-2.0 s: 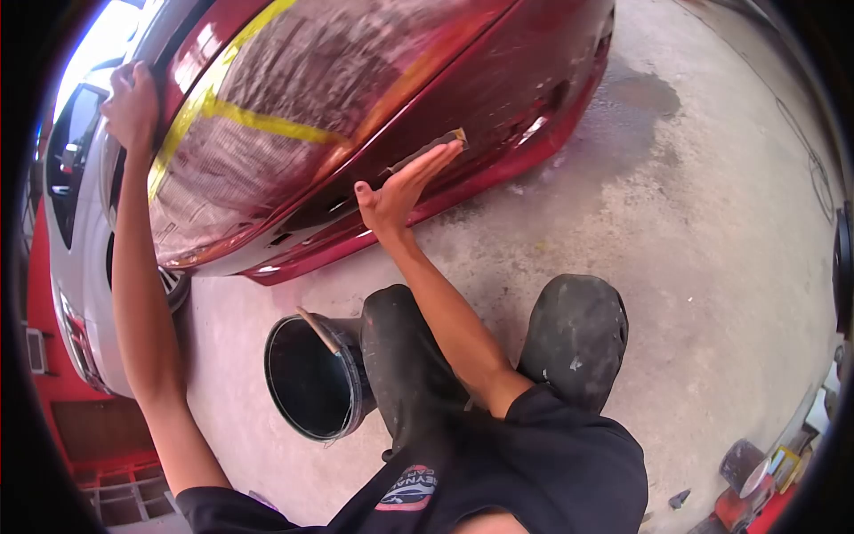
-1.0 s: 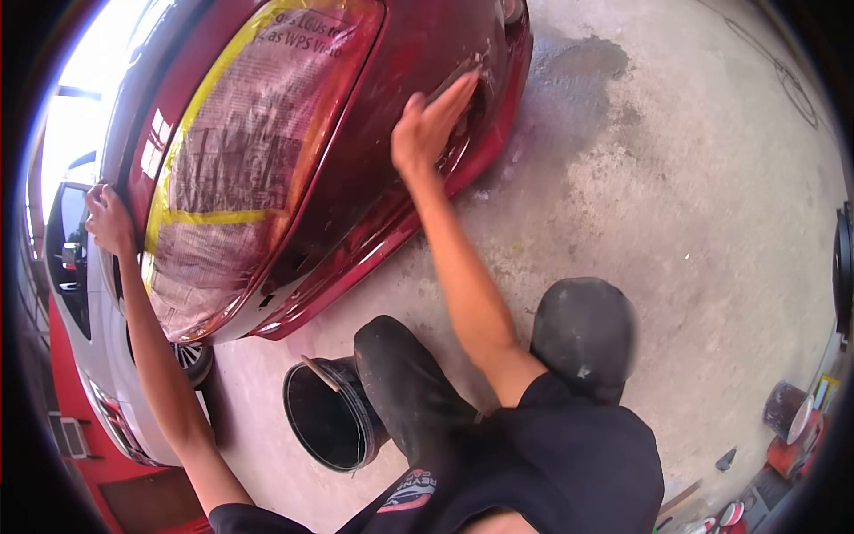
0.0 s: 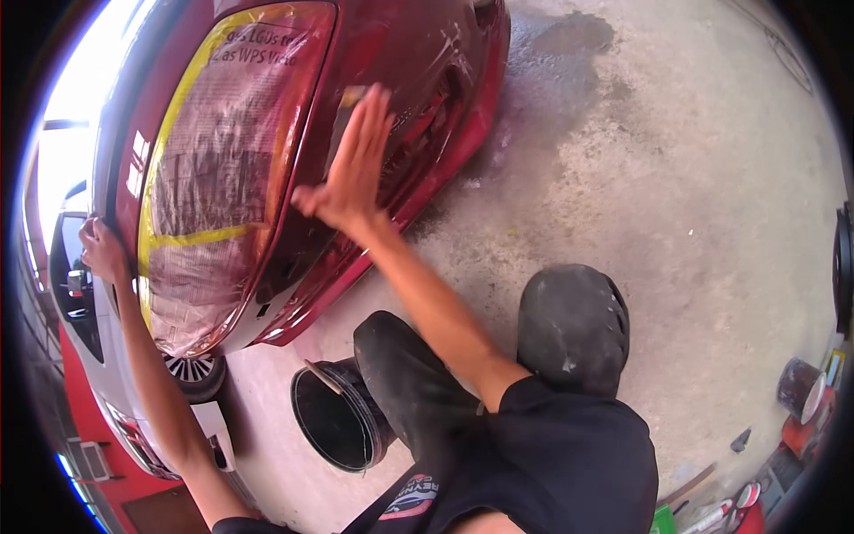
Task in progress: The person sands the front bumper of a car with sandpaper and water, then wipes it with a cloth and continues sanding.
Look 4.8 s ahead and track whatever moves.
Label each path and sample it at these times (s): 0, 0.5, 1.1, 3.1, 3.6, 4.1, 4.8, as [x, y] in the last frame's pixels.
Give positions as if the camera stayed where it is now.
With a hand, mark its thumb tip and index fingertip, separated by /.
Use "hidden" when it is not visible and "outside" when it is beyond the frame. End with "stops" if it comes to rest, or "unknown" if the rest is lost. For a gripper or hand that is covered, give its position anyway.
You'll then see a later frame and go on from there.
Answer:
gray sandpaper wrapped around a yellow block: [347, 120] [344, 120] [341, 121] hidden hidden [425, 151] [345, 263]
right hand: [287, 199]/[366, 103] [314, 66]/[411, 7] [275, 185]/[365, 89] unknown

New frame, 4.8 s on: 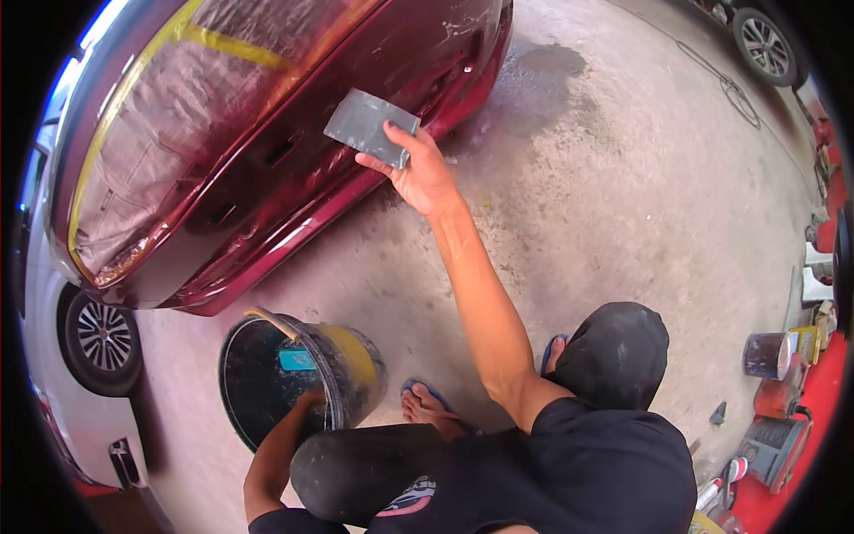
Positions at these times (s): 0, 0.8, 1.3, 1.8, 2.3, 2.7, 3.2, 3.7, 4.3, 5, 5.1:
gray sandpaper wrapped around a yellow block: [372, 128] [422, 128] [456, 124] [463, 123] [464, 21] [464, 6] [427, 37] [478, 16] [459, 18] [476, 18] [475, 23]
blue cloth: hidden [189, 298] [387, 21] [408, 5] outside outside hidden hidden hidden hidden hidden
left hand: [342, 407]/[333, 399] [208, 318]/[193, 273] [402, 51]/[428, 25] outside outside outside unknown
right hand: [389, 120]/[380, 112] [440, 119]/[427, 114] [472, 118]/[463, 115] [472, 124]/[465, 114] [450, 28]/[477, 21] [435, 6]/[477, 4] [420, 29]/[452, 28] [466, 10]/[485, 21] [463, 11]/[485, 14] [471, 10]/[488, 20] [469, 13]/[486, 23]

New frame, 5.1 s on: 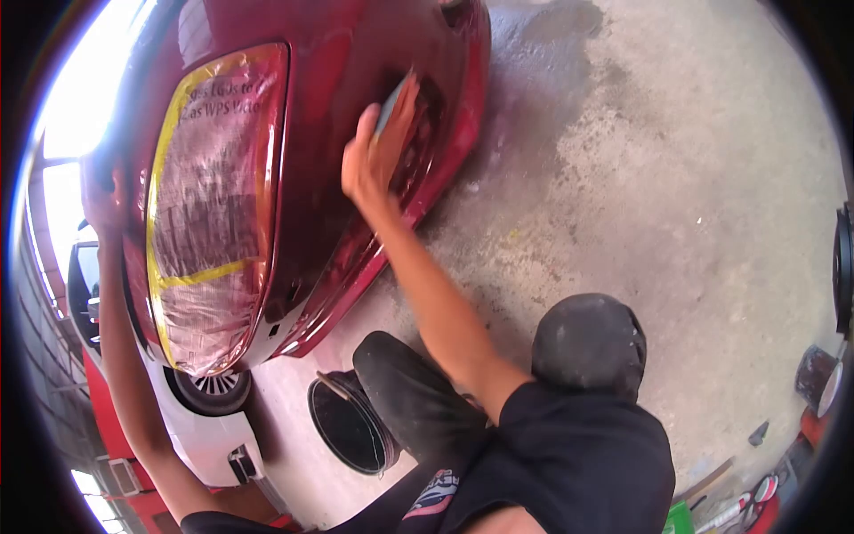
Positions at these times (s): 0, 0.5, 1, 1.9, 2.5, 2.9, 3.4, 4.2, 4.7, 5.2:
gray sandpaper wrapped around a yellow block: [391, 108] [394, 104] [380, 122] [384, 65] [339, 107] [341, 87] [366, 38] [341, 51] [343, 144] [377, 65]
right hand: [370, 113]/[411, 87] [381, 102]/[416, 77] [367, 114]/[408, 86] [363, 77]/[404, 45] [327, 115]/[373, 69] [327, 95]/[378, 52] [338, 53]/[371, 10] [313, 68]/[359, 21] [335, 115]/[381, 79] [362, 67]/[402, 38]

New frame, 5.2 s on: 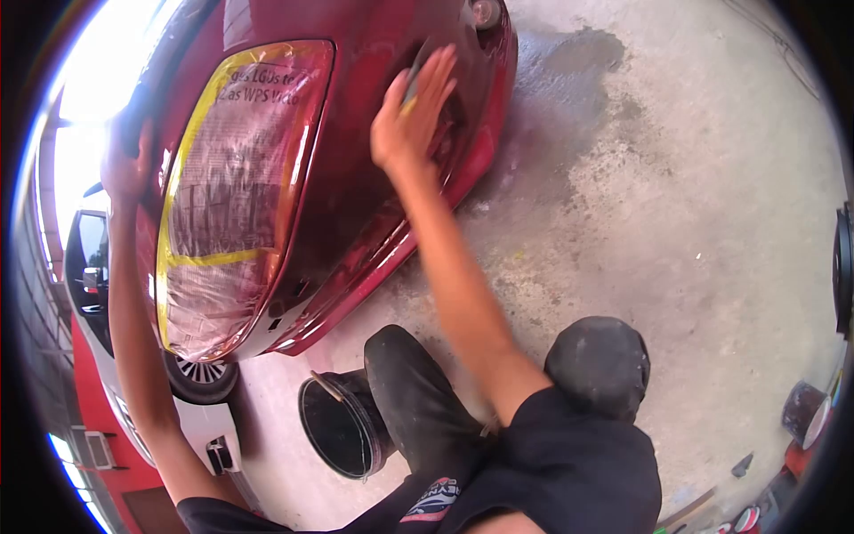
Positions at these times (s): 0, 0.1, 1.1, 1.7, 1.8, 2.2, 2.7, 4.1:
gray sandpaper wrapped around a yellow block: [415, 77] [431, 68] [423, 47] [362, 128] [398, 53] [373, 25] [381, 30] [398, 23]
right hand: [401, 78]/[440, 55] [420, 60]/[453, 44] [402, 53]/[443, 32] [353, 120]/[400, 81] [375, 62]/[424, 33] [347, 55]/[394, 15] [346, 62]/[395, 23] [365, 44]/[410, 10]

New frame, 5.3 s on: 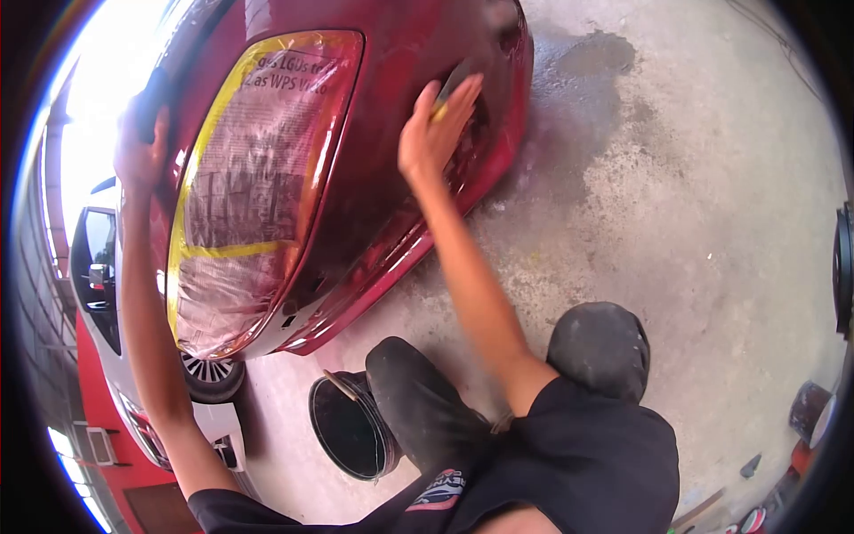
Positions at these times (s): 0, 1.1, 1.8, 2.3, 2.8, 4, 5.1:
gray sandpaper wrapped around a yellow block: [448, 89] [448, 89] [387, 118] [375, 103] [343, 181] [358, 230] [442, 174]
blue cloth: [148, 112] [147, 111] [150, 105] [147, 106] [146, 111] hidden [424, 150]
left hand: [160, 106]/[147, 88] [158, 105]/[145, 86] [162, 107]/[148, 93] [161, 106]/[148, 91] [159, 104]/[146, 89] [158, 119]/[149, 89] [409, 173]/[398, 132]
right hand: [412, 97]/[475, 91] [418, 103]/[469, 87] [362, 127]/[402, 86] [352, 123]/[390, 79] [338, 173]/[374, 123] [333, 235]/[393, 195] [446, 169]/[395, 165]

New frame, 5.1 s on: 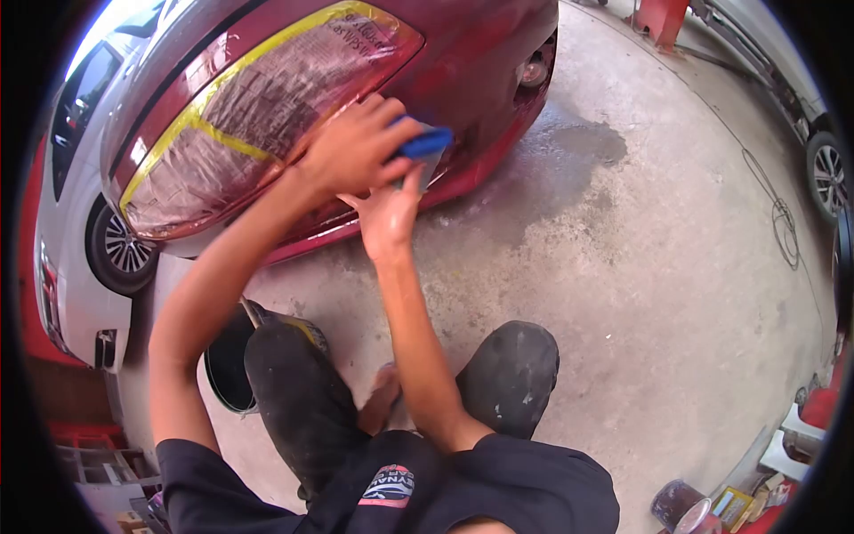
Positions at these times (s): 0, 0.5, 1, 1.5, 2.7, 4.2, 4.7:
gray sandpaper wrapped around a yellow block: [420, 166] [460, 129] [446, 93] [540, 76] hidden [277, 185] [321, 155]
blue cloth: [420, 142] [455, 169] [479, 166] [545, 121] [283, 137] outside outside
left hand: [402, 152]/[411, 121] [436, 122]/[448, 89] [422, 82]/[476, 82] [535, 91]/[529, 63] [322, 185]/[307, 193] [309, 170]/[282, 183] [322, 151]/[295, 177]
right hand: [426, 163]/[391, 143] [467, 152]/[432, 145] [481, 149]/[476, 133] [536, 105]/[538, 115] [292, 141]/[282, 136] outside outside

